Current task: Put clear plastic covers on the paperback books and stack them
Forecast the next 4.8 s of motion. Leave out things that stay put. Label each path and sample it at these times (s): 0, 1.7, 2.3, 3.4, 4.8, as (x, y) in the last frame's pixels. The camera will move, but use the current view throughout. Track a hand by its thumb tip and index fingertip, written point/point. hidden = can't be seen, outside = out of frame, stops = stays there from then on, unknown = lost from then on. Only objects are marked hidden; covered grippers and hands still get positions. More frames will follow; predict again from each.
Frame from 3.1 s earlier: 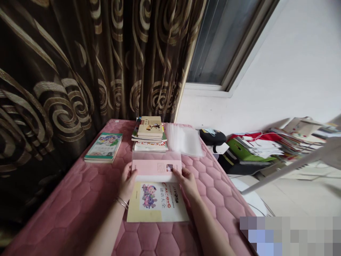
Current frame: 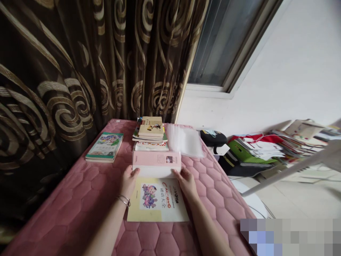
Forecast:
clear plastic book cover: (157, 157) (155, 160) (157, 163) (153, 166) (150, 165)
left hand: (141, 168)/(140, 167) (135, 169)/(136, 165) (154, 170)/(154, 161) (146, 163)/(145, 155) (144, 164)/(144, 157)

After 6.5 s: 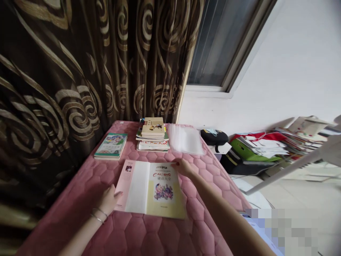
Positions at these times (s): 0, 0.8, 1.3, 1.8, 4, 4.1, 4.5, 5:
pink paperback book: (152, 188) (149, 189) (149, 189) (149, 188) (166, 188) stops
clear plastic book cover: (128, 186) (128, 183) (125, 186) (125, 189) (165, 181) stops
left hand: (119, 191)/(116, 194) (133, 196)/(135, 185) (136, 218)/(133, 195) (134, 231)/(131, 207) (174, 183)/(165, 170) (173, 183)/(165, 170) (172, 186)/(165, 172) (167, 176)/(164, 165)
right hand: (173, 165)/(172, 164) (144, 180)/(141, 171) (123, 172)/(125, 159) (114, 189)/(114, 175) unknown

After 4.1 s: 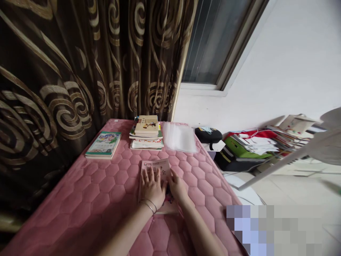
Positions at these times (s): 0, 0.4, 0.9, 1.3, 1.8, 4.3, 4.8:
pink paperback book: (159, 186) (159, 186) (158, 186) (157, 187) (156, 186) (158, 180) (152, 177)
clear plastic book cover: (158, 179) (158, 180) (158, 180) (157, 180) (156, 180) (158, 177) (150, 183)
left hand: (165, 181)/(158, 168) (164, 184)/(158, 170) (159, 174)/(158, 164) (159, 183)/(158, 170) (146, 194)/(148, 179) (154, 196)/(157, 181) (155, 207)/(159, 203)
right hand: (170, 174)/(168, 167) (170, 178)/(167, 171) (170, 179)/(167, 172) (171, 180)/(168, 172) (163, 181)/(160, 170) (165, 175)/(165, 175) (154, 189)/(150, 183)

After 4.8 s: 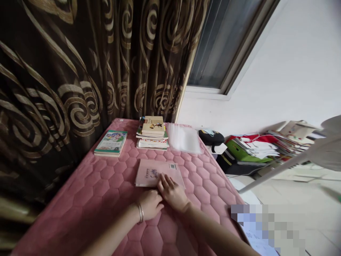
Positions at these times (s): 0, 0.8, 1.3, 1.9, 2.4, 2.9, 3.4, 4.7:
pink paperback book: (159, 175) (161, 180) (160, 182) (159, 181) (158, 180) (160, 180) (160, 179) (162, 176)
clear plastic book cover: (158, 181) (159, 188) (158, 169) (154, 151) (157, 155) (157, 155) (157, 155) (159, 149)
left hand: (163, 203)/(166, 199) (142, 195)/(147, 187) (137, 176)/(138, 161) (138, 176)/(140, 165) (138, 176)/(141, 167) (147, 198)/(153, 185) (147, 186)/(150, 184) (148, 144)/(145, 146)
right hand: (161, 186)/(157, 180) (170, 195)/(164, 192) (174, 169)/(169, 169) (163, 138)/(163, 139) (163, 187)/(161, 178) (169, 195)/(162, 184) (171, 186)/(166, 186) (154, 171)/(150, 161)

